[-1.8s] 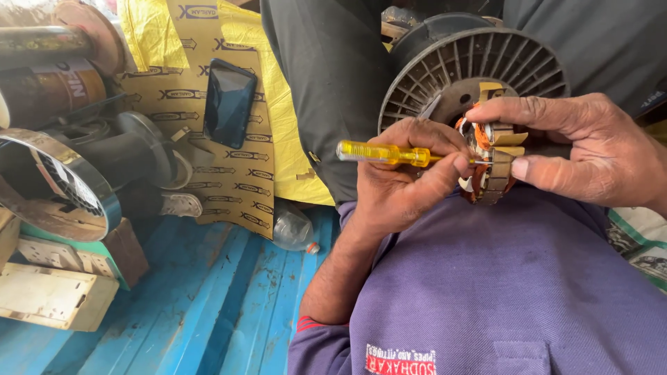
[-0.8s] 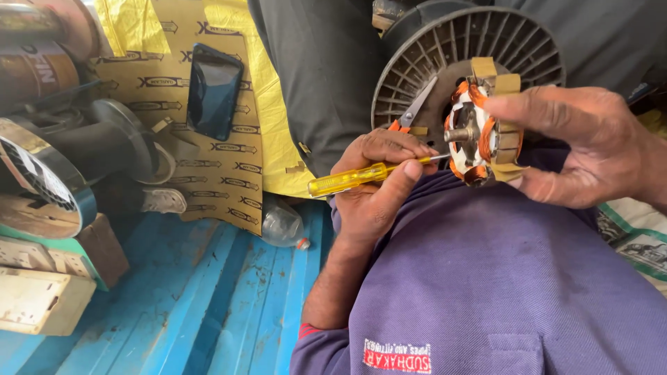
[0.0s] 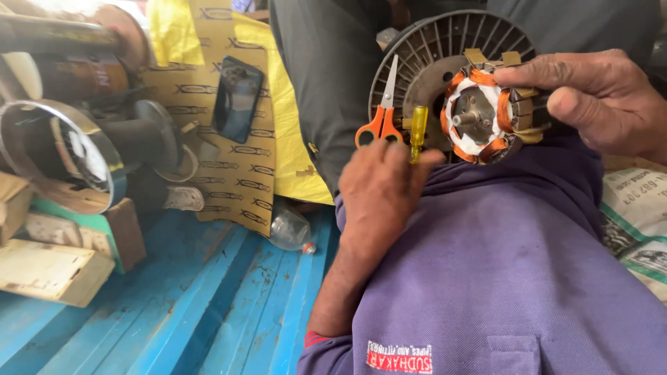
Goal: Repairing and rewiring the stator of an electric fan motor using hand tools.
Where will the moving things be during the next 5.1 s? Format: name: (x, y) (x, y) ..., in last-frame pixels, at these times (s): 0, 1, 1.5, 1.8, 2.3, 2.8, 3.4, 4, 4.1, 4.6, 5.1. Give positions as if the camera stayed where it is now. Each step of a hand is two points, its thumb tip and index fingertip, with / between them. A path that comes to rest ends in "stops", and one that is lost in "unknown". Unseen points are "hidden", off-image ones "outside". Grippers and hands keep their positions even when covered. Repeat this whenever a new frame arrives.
yellow-handled screwdriver: (417, 141) (422, 158) stops
fan motor stator with copper windings: (486, 115) (510, 143) (510, 121) (509, 124) (499, 127) (504, 119) (480, 114) (498, 155) (498, 155) (498, 155) (486, 128)
orange-handled scissors: (385, 109) (541, 186) (644, 87) (602, 110) (542, 165) (535, 137) (531, 139) (545, 111) (540, 145) (477, 183) (399, 123)
left hand: (439, 156)/(403, 166) (522, 215)/(527, 201) (536, 171)/(609, 129) (544, 145)/(556, 128) (536, 146)/(554, 116) (537, 146)/(571, 119) (527, 158)/(563, 131) (411, 135)/(409, 122) (407, 147)/(409, 139) (458, 184)/(470, 156) (413, 143)/(403, 139)
right hand: (551, 104)/(505, 83) (543, 216)/(523, 181) (646, 57)/(611, 69) (607, 79)/(569, 86) (563, 205)/(517, 126) (551, 164)/(527, 113) (537, 149)/(513, 115) (554, 127)/(545, 79) (535, 161)/(535, 102) (498, 217)/(492, 186) (485, 173)/(494, 47)

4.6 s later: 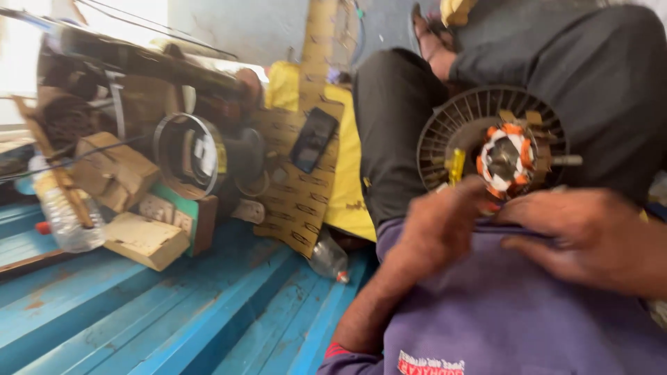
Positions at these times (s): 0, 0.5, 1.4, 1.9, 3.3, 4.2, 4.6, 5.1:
yellow-handled screwdriver: (455, 173) (455, 173) (382, 180) (412, 175) (426, 189) (431, 194) (423, 188) (424, 165)
fan motor stator with copper windings: (513, 159) (499, 164) (477, 161) (477, 159) (481, 158) (480, 161) (482, 162) (483, 166)
orange-handled scissors: (490, 206) (432, 160) (416, 153) stops
left hand: (474, 206)/(485, 182) (441, 178)/(433, 172) (401, 183)/(399, 176) (451, 182)/(447, 173) (463, 191)/(453, 179) (467, 192)/(460, 182) (461, 190)/(454, 180) (457, 170)/(457, 165)
right hand: (509, 242)/(504, 212) (502, 210)/(510, 111) (508, 173)/(483, 116) (510, 179)/(476, 125) (505, 184)/(476, 127) (498, 183)/(473, 126) (500, 176)/(476, 129) (504, 177)/(479, 134)

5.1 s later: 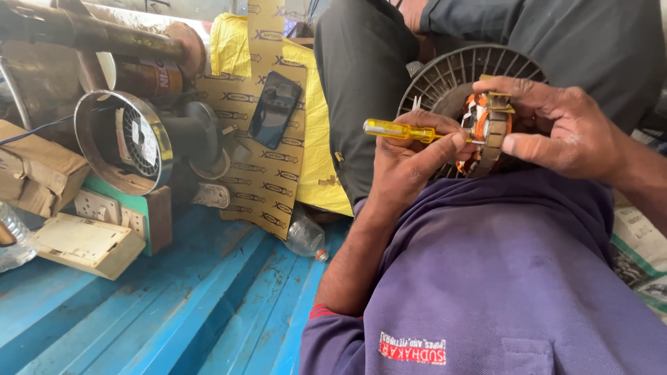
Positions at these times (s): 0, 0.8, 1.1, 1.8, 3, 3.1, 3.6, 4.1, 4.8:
yellow-handled screwdriver: (420, 134) (439, 180) (433, 163) stops
fan motor stator with copper windings: (488, 133) (496, 133) (493, 132) (493, 132) (496, 119) (494, 119) (487, 118) (491, 112) (487, 127)
orange-handled scissors: (416, 106) (416, 106) (404, 136) (566, 206) (527, 150) (526, 148) (518, 143) (524, 141) (539, 123)
left hand: (457, 138)/(456, 133) (432, 206)/(420, 193) (432, 165)/(408, 159) (574, 254)/(584, 209) (528, 138)/(537, 129) (528, 140)/(533, 130) (517, 146)/(524, 134) (530, 142)/(542, 129) (473, 117)/(471, 108)
right hand: (507, 144)/(481, 93) (542, 127)/(502, 87) (570, 122)/(539, 57) (530, 247)/(518, 217) (550, 178)/(526, 130) (547, 176)/(524, 128) (548, 167)/(511, 126) (549, 164)/(519, 117) (573, 140)/(546, 109)

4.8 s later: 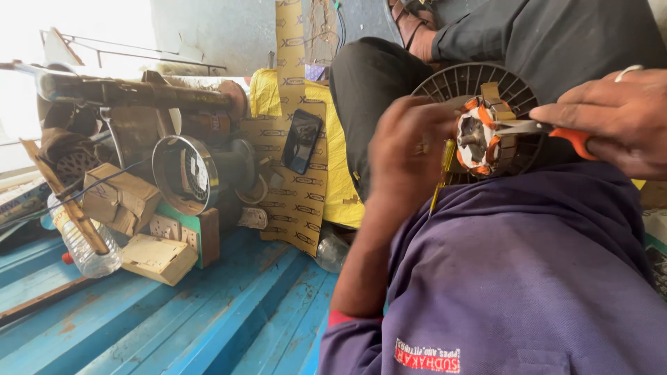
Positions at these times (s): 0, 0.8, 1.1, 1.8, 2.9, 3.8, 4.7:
yellow-handled screwdriver: (443, 174) (443, 174) (443, 174) (364, 179) (412, 151) (410, 143) (403, 135)
fan motor stator with copper windings: (486, 135) (486, 135) (481, 132) (469, 136) (469, 129) (463, 126) (466, 131)
orange-handled scissors: (547, 129) (417, 162) (429, 130) stops
left hand: (450, 124)/(447, 117) (427, 165)/(407, 163) (438, 183)/(410, 174) (393, 173)/(383, 163) (450, 140)/(444, 136) (443, 130)/(431, 124) (437, 132)/(432, 134)
right hand: (573, 140)/(537, 113) (527, 162)/(515, 97) (484, 178)/(474, 70) (485, 150)/(456, 87) (481, 138)/(451, 91) (472, 140)/(447, 92) (484, 143)/(457, 97)

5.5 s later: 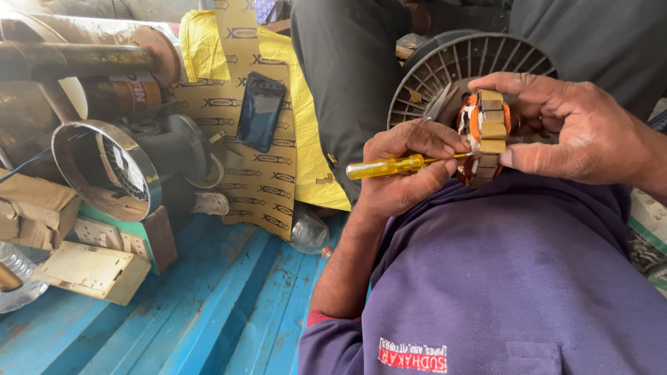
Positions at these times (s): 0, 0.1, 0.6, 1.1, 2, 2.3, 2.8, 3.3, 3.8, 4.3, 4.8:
yellow-handled screwdriver: (406, 164) (407, 170) (413, 181) (440, 163) (452, 162) stops
fan motor stator with copper windings: (485, 136) (484, 135) (484, 139) (492, 136) (510, 159) (518, 155) (520, 139) (523, 135) (526, 133) (512, 147) (519, 147)
orange-handled scissors: (434, 109) (434, 109) (434, 109) (434, 109) (558, 227) outside (572, 160) (561, 148) (541, 148) (591, 123) (594, 124)
left hand: (450, 161)/(444, 154) (456, 164)/(446, 157) (456, 176)/(448, 170) (449, 197)/(426, 183) (534, 268)/(511, 229) (538, 202)/(543, 140) (541, 175)/(568, 145) (518, 177)/(553, 153) (523, 177)/(550, 161) (487, 165)/(495, 158) (509, 156)/(539, 140)
right hand: (505, 159)/(476, 94) (505, 160)/(476, 91) (508, 164)/(473, 94) (538, 168)/(492, 93) (540, 261)/(508, 189) outside/(617, 101) (588, 202)/(548, 129) (579, 177)/(562, 131) (555, 173)/(539, 125) (604, 146)/(582, 99) (593, 162)/(590, 103)

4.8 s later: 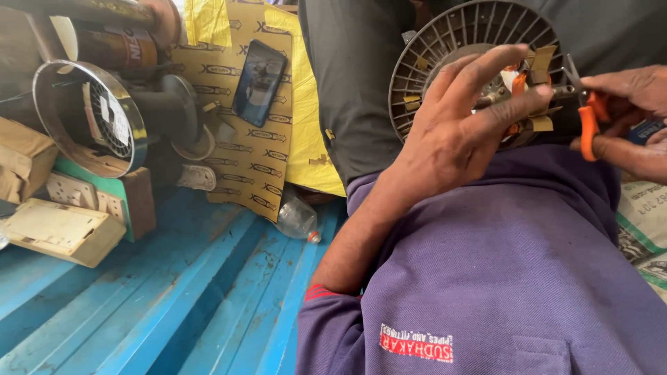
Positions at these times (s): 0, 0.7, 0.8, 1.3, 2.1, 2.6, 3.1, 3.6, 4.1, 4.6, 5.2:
fan motor stator with copper windings: (516, 99) (522, 83) (522, 83) (522, 86) (517, 104) (504, 79) (509, 79) (509, 79) (509, 79) (515, 76) (515, 77)
orange-handled scissors: (586, 104) (565, 191) (540, 178) (479, 54) (566, 72) (449, 148) (483, 126) (591, 175) (573, 129) (541, 116) (532, 120)
left hand: (505, 114)/(536, 89) (531, 182)/(555, 168) (504, 173)/(527, 152) (498, 81)/(497, 56) (526, 87)/(550, 35) (468, 148)/(483, 114) (469, 147)/(478, 122) (528, 149)/(546, 82) (520, 136)/(545, 86) (515, 122)/(576, 83) (524, 127)/(590, 86)
right hand: (582, 142)/(583, 83) (592, 224)/(578, 183) (610, 213)/(582, 177) (535, 140)/(549, 70) (526, 144)/(540, 75) (526, 138)/(521, 88) (544, 173)/(550, 96) (586, 191)/(564, 167) (595, 166)/(556, 108) (565, 141)/(549, 95) (560, 136)/(526, 101)

